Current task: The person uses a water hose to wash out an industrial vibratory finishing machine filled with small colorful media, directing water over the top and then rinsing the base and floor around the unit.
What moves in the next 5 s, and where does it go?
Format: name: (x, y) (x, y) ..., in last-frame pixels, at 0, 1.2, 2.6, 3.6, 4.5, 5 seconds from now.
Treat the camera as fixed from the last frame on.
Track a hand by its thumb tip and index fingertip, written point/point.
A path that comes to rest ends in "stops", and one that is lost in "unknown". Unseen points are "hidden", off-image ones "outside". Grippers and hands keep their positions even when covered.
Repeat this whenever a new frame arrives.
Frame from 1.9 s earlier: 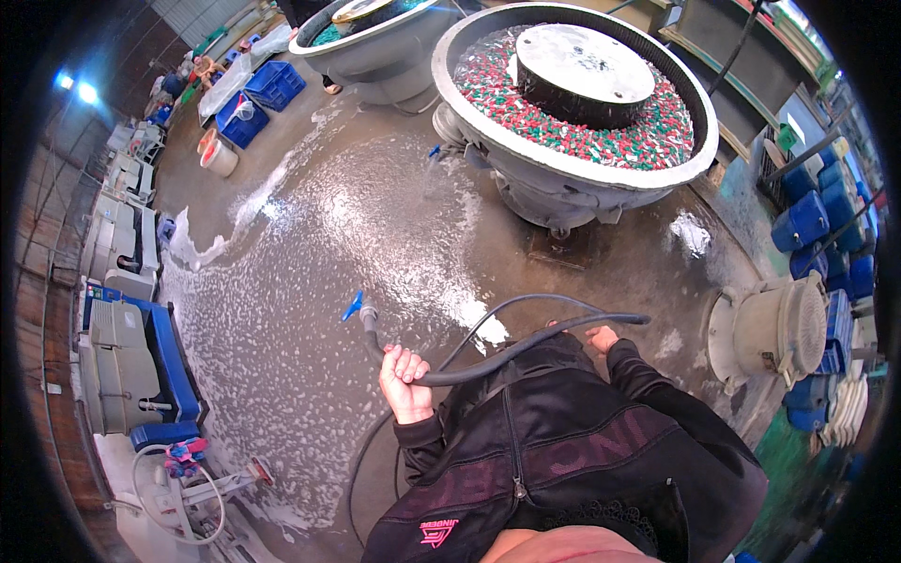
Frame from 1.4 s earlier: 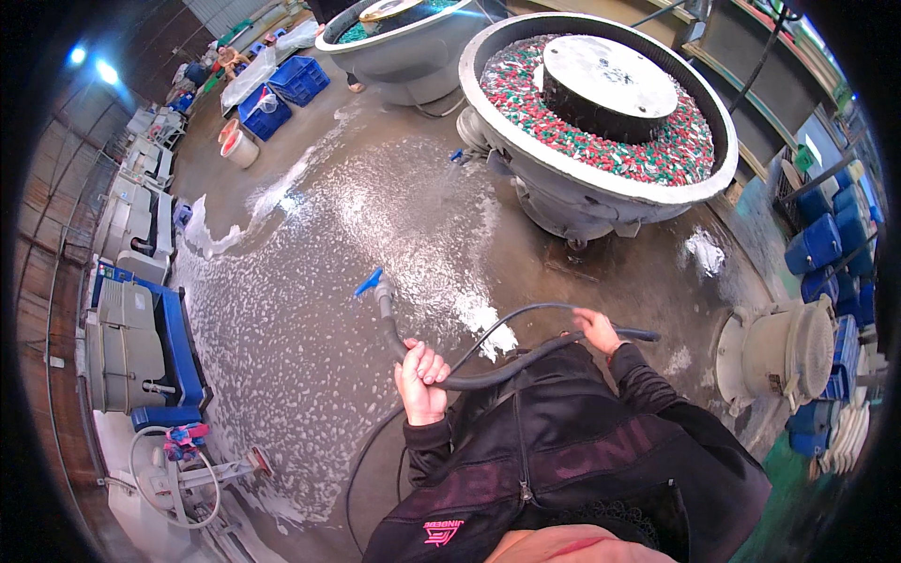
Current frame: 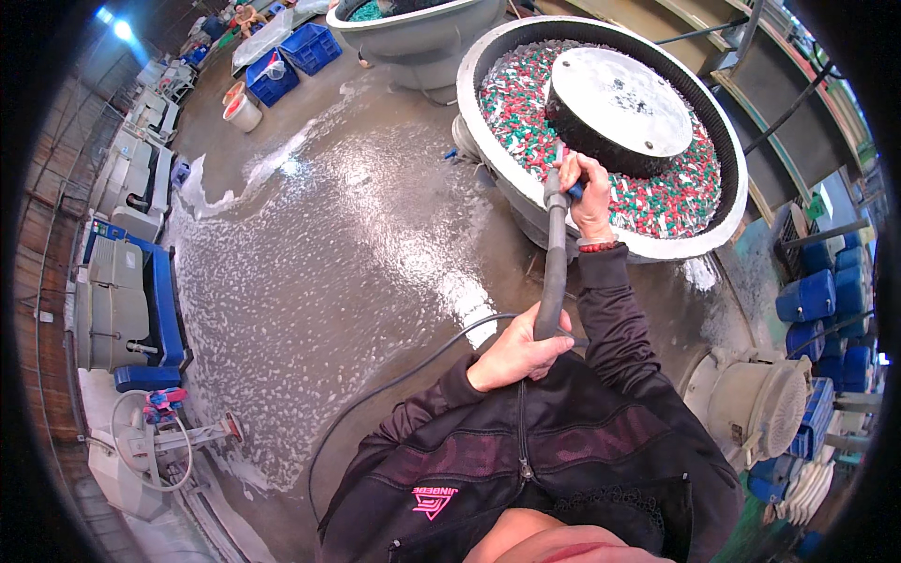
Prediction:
dark gray water hose with blue valve nozzle: (556, 267) (544, 263) (534, 260) (582, 255) (546, 189) (541, 123)
left hand: (571, 343)/(567, 328) (566, 339)/(559, 325) (551, 316)/(543, 313) (595, 291)/(587, 289) (574, 222)/(566, 217) (536, 141)/(538, 142)
right hand: (583, 156)/(575, 184) (544, 168)/(540, 174) (548, 176)/(543, 182) (587, 186)/(581, 194) (569, 145)/(554, 147) (500, 191)/(508, 192)

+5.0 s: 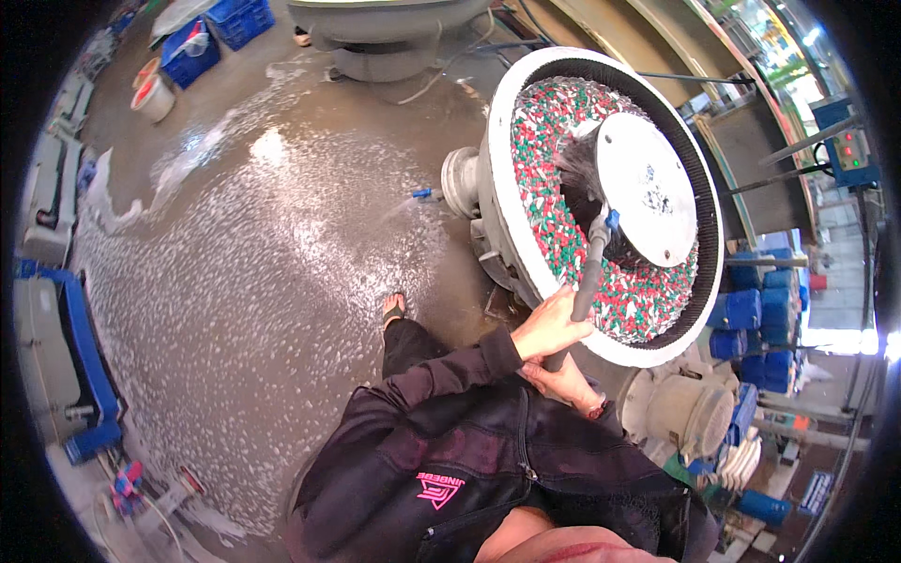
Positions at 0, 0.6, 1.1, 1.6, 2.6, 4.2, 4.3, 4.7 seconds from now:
dark gray water hose with blue valve nozzle: (590, 279) (538, 195) (571, 190) (590, 199) (577, 201) (569, 463) (566, 464) (554, 472)
blue drain valve handle: (421, 193) (421, 193) (421, 193) (420, 204) (434, 190) hidden hidden (397, 206)
left hand: (588, 327)/(583, 313) (542, 224)/(545, 220) (400, 212)/(408, 227) (443, 195)/(436, 210) (440, 215)/(435, 202) (402, 439)/(402, 419) (395, 443)/(394, 423) (348, 441)/(349, 431)
right hand: (523, 374)/(529, 367) (491, 275)/(496, 282) (518, 273)/(529, 282) (525, 300)/(534, 315) (522, 280)/(537, 293) (567, 501)/(566, 490) (564, 503)/(564, 492) (548, 504)/(551, 494)

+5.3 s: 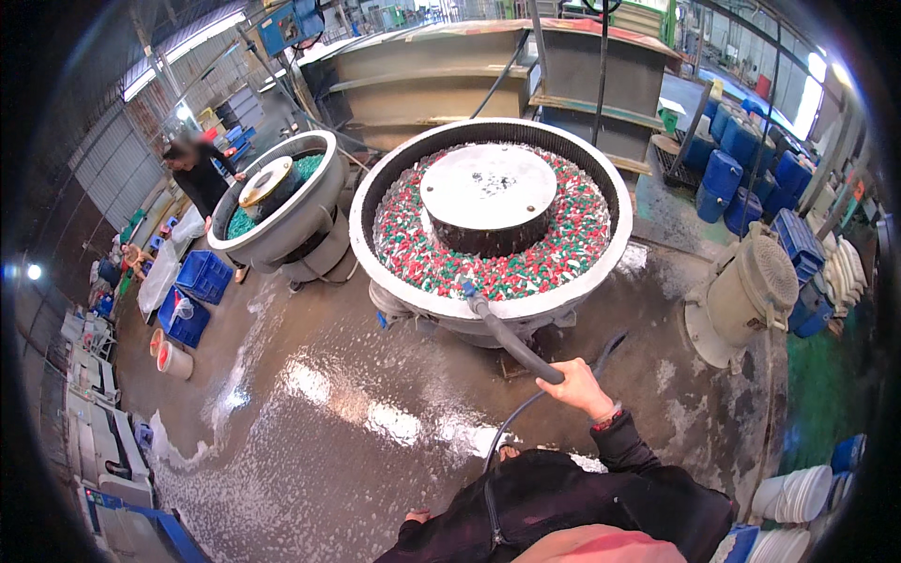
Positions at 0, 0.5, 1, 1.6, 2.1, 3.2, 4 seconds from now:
dark gray water hose with blue valve nozzle: (515, 346) (527, 348) (532, 339) (538, 336) (540, 326) (537, 334) (544, 334)
left hand: (428, 512)/(430, 508) (444, 481)/(447, 484) (428, 515)/(425, 510) (424, 510)/(422, 505) (422, 491)/(417, 485) (422, 495)/(419, 486) (435, 492)/(433, 489)
right hand: (541, 380)/(546, 371) (551, 387)/(558, 380) (555, 383)/(571, 385) (552, 378)/(572, 384) (560, 374)/(575, 381) (560, 374)/(565, 368) (564, 372)/(574, 371)

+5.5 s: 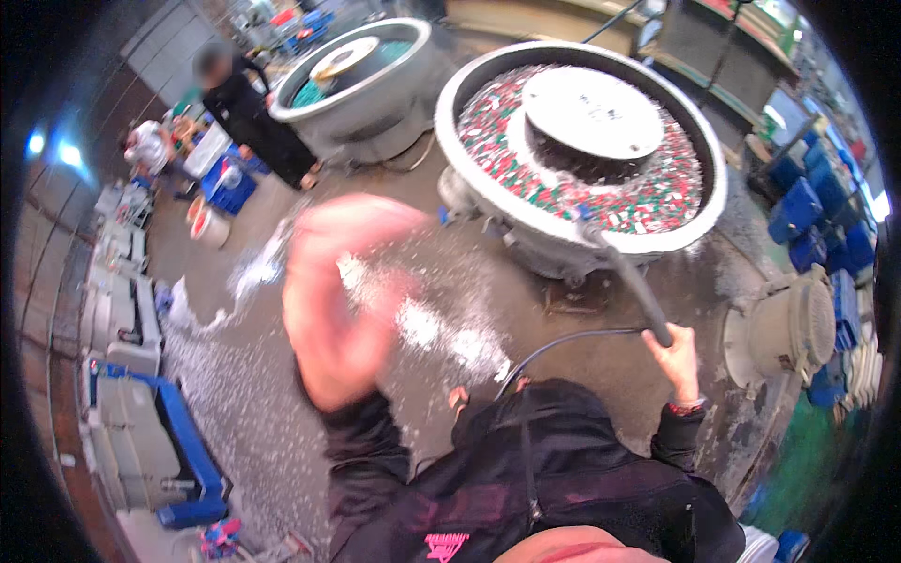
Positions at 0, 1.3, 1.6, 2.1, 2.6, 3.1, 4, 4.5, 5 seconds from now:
dark gray water hose with blue valve nozzle: (636, 286) (637, 282) (634, 284) (631, 268) (634, 251) (623, 259) (636, 263) (627, 267) (636, 275)
left hand: (399, 278)/(394, 217) (429, 373)/(425, 358) (444, 373)/(444, 354) (494, 417)/(492, 416) (506, 404)/(505, 402) (492, 401)/(487, 405) (499, 398)/(493, 404) (496, 402)/(490, 406) (494, 403)/(484, 407)
right hand: (647, 332)/(654, 333) (647, 328)/(653, 324) (643, 328)/(647, 321) (641, 324)/(646, 318) (644, 305)/(659, 318) (636, 308)/(645, 303) (644, 311)/(655, 319) (641, 314)/(648, 314) (648, 320)/(653, 316)

